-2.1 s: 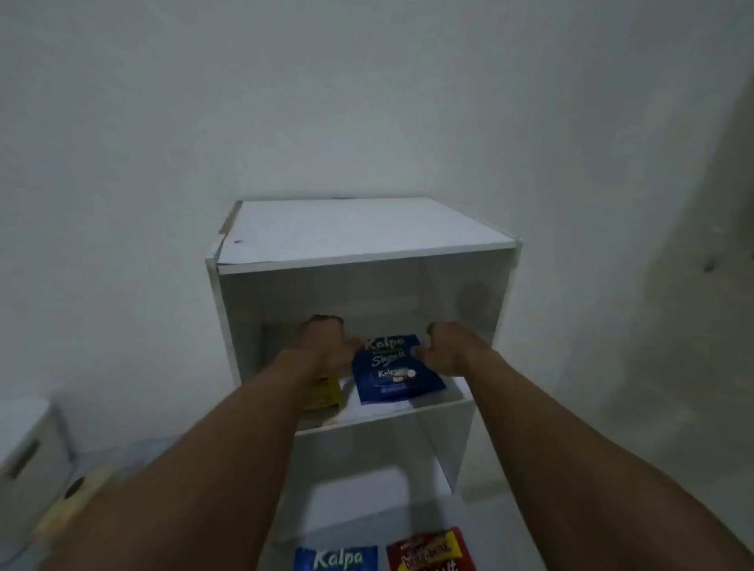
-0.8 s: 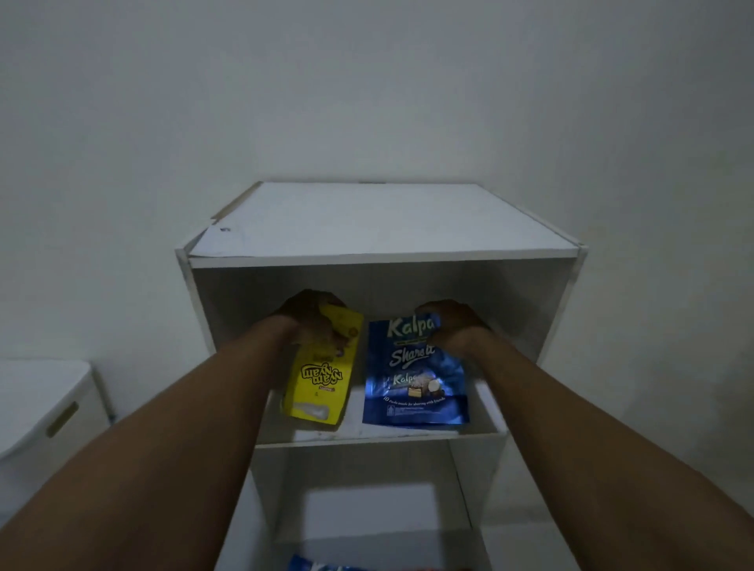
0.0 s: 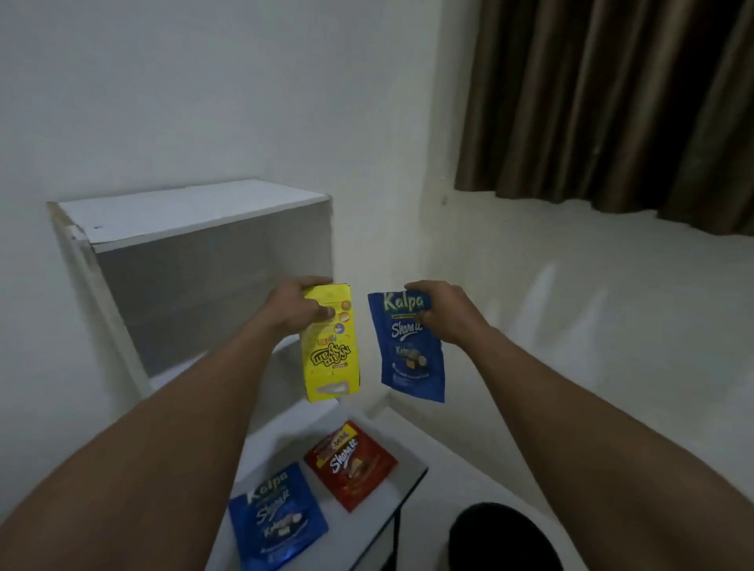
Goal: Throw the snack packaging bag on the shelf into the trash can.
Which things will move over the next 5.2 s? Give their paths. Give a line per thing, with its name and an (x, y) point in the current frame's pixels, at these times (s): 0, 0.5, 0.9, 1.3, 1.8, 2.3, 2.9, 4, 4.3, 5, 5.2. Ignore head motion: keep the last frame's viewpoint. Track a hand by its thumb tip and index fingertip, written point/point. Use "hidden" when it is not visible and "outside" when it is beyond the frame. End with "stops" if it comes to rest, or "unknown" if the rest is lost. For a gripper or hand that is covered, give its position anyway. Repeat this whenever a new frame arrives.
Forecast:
yellow snack package: (331, 343) (461, 404) (475, 473) (478, 535) outside stops
dark blue Kalpa snack pouch: (409, 344) (541, 434) (554, 518) (534, 570) outside stops
bright blue Kalpa snack pouch: (277, 518) (277, 518) (277, 518) (277, 518) (277, 518) (277, 518) (277, 518) (279, 546) (277, 549) (276, 523) (280, 502)
red Beng-Beng snack pouch: (350, 464) (350, 464) (350, 464) (350, 464) (350, 464) (350, 464) (350, 464) (357, 465) (362, 508) (353, 491) (356, 476)
left hand: (334, 317)/(331, 285) (475, 383)/(469, 352) (500, 453)/(490, 426) (497, 513)/(489, 487) (500, 493)/(481, 474) (427, 407)/(406, 398) (290, 449)/(260, 446) (286, 522)/(250, 493) (276, 531)/(239, 501) (256, 509)/(244, 494) (265, 486)/(253, 463)
right hand: (423, 314)/(410, 285) (571, 407)/(561, 379) (580, 482)/(570, 470) (552, 535)/(541, 520) (549, 511)/(551, 506) (484, 408)/(498, 399) (353, 418)/(361, 404) (352, 459)/(335, 430) (347, 452)/(337, 438) (357, 470)/(346, 447) (360, 441)/(342, 430)

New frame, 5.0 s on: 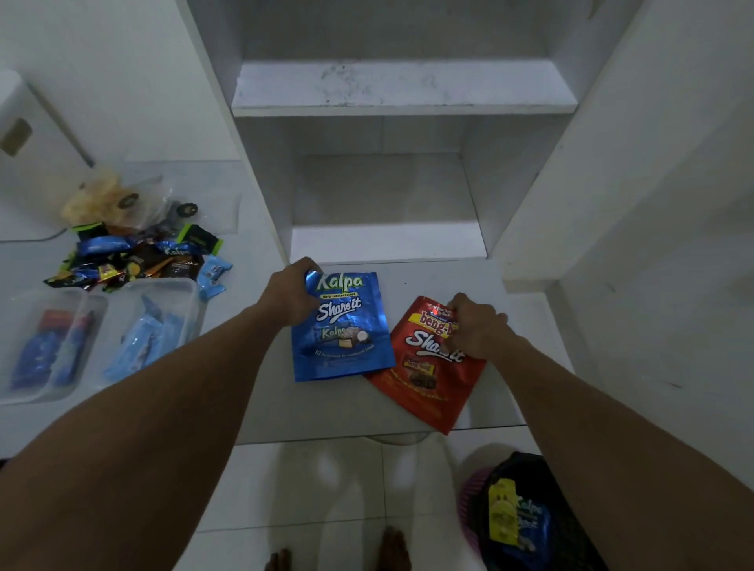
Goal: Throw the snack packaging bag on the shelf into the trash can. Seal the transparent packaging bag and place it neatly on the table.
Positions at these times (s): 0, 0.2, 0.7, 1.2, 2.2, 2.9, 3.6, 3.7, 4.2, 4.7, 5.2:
bright blue Kalpa snack pouch: (341, 325) (347, 314) (417, 291) outside (562, 553) outside hidden hidden hidden hidden hidden
red Beng-Beng snack pouch: (429, 361) (439, 354) (583, 393) outside outside outside hidden hidden hidden hidden hidden
left hand: (317, 303)/(316, 280) (329, 290)/(335, 256) (419, 255)/(459, 207) (696, 493)/outside (567, 537)/(572, 504) (650, 486)/(619, 408) outside outside outside (16, 125)/(24, 111) (94, 148)/(126, 142)
right hand: (445, 348)/(452, 313) (470, 324)/(460, 294) (645, 372)/(632, 297) outside outside outside (123, 235)/(261, 188) (16, 172)/(159, 131) outside/(22, 94) (40, 150)/(95, 147) (95, 186)/(101, 191)

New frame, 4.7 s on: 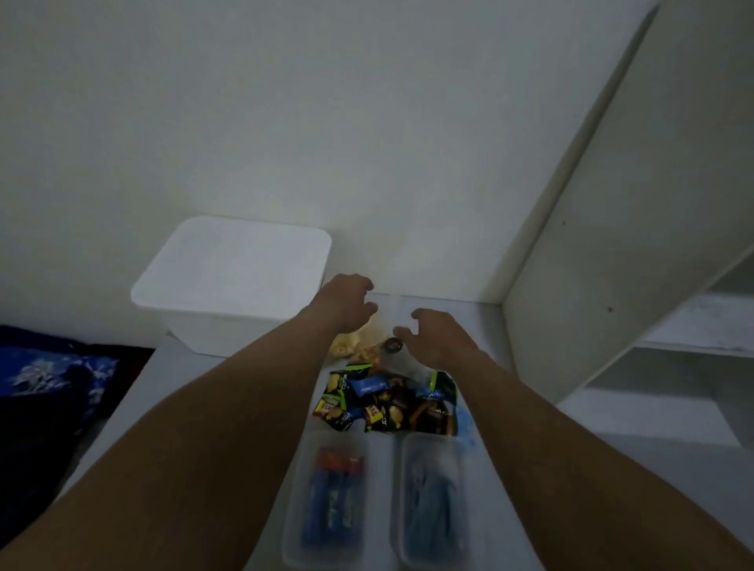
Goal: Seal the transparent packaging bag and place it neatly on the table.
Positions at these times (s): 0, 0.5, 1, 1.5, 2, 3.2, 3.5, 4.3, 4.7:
clear bag of pale yellow sticks: (352, 339) (361, 329) (367, 315) (401, 223) (435, 168) (429, 140) (444, 145) (464, 131) (454, 121)
left hand: (376, 301)/(368, 283) (373, 297)/(390, 290) (382, 270)/(388, 265) (390, 163)/(394, 161) (440, 76)/(434, 81) (422, 39)/(413, 61) (442, 39)/(433, 56) (464, 26)/(452, 43) (432, 27)/(427, 40)
right hand: (397, 326)/(416, 316) (385, 338)/(383, 340) (400, 309)/(392, 299) (459, 177)/(456, 192) (498, 88)/(498, 104) (500, 55)/(497, 73) (526, 62)/(518, 74) (527, 38)/(525, 56) (509, 35)/(513, 54)

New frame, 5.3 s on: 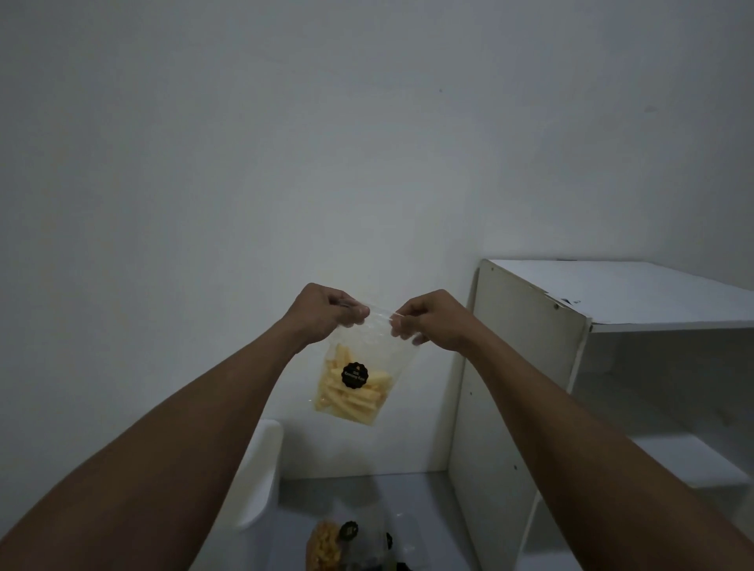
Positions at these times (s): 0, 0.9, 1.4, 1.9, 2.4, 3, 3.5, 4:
clear bag of pale yellow sticks: (359, 369) (356, 372) (366, 368) (360, 372) (332, 382) (359, 397) (350, 437) (341, 449)
left hand: (366, 312)/(365, 312) (362, 311)/(360, 313) (362, 313)/(355, 323) (365, 337)/(368, 339) (357, 332)/(359, 333) (343, 384)/(341, 382) (329, 435)/(325, 439) (313, 467)/(313, 455)
right hand: (394, 318)/(393, 326) (395, 320)/(395, 330) (381, 330)/(380, 340) (381, 346)/(379, 355) (368, 363)/(372, 359) (380, 385)/(384, 390) (368, 444)/(370, 445) (366, 459)/(357, 457)

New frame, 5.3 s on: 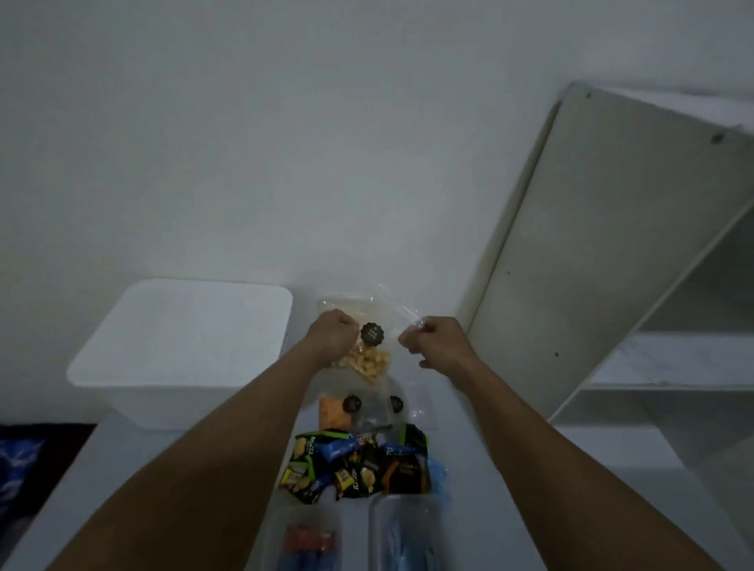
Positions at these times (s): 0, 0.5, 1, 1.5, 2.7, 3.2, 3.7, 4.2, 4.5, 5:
clear bag of golden brown snack pieces: (375, 338) (391, 254) (389, 222) (387, 224) (386, 197) (399, 218) (420, 283) (415, 318) (423, 297) (426, 296)
left hand: (353, 325)/(358, 330) (374, 224)/(366, 227) (382, 145)/(384, 150) (386, 134)/(388, 142) (378, 120)/(372, 138) (398, 145)/(394, 161) (396, 278)/(399, 275) (391, 292)/(389, 304) (404, 281)/(404, 283) (410, 290)/(413, 291)
right hand: (402, 340)/(407, 343) (425, 204)/(423, 215) (431, 148)/(430, 156) (419, 135)/(412, 149) (431, 138)/(429, 150) (427, 185)/(428, 180) (441, 275)/(439, 276) (428, 323)/(425, 323) (426, 304)/(425, 308) (423, 299)/(422, 304)

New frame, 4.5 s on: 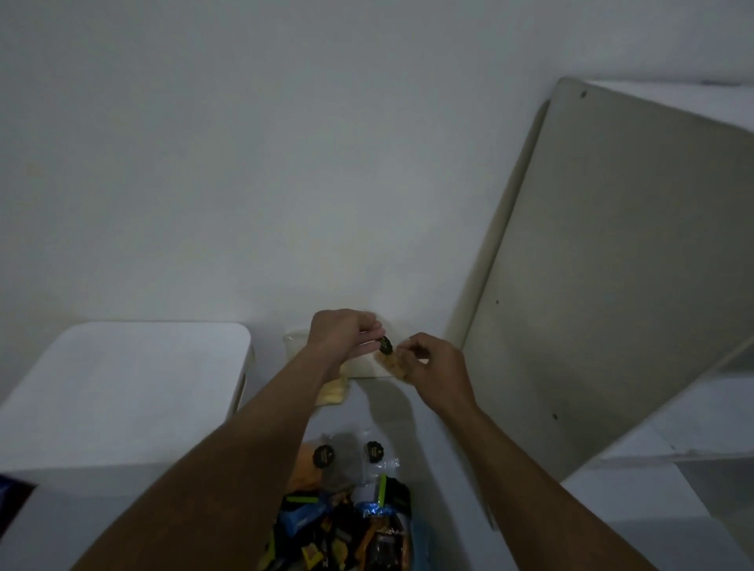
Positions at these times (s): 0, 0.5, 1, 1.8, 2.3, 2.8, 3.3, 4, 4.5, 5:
clear bag of golden brown snack pieces: (389, 350) (388, 359) (378, 363) (385, 369) (375, 401) stops
clear bag of orange snacks: (320, 459) (320, 459) (320, 459) (320, 459) (328, 467) (316, 415) (274, 375) (262, 362) (262, 373) (275, 340)
left hand: (372, 323)/(373, 324) (376, 337)/(380, 338) (372, 331)/(364, 324) (370, 389)/(358, 370) (331, 426)/(341, 420) (307, 385)/(308, 387) (264, 280)/(259, 289) (228, 248)/(241, 253) (208, 220)/(232, 253) (263, 216)/(268, 250)
right hand: (399, 349)/(398, 353) (392, 347)/(390, 355) (413, 365)/(398, 364) (415, 375)/(417, 366) (362, 474)/(363, 477) (344, 389)/(341, 393) (305, 282)/(311, 299) (330, 272)/(328, 286) (305, 260)/(307, 278) (298, 258)/(291, 258)

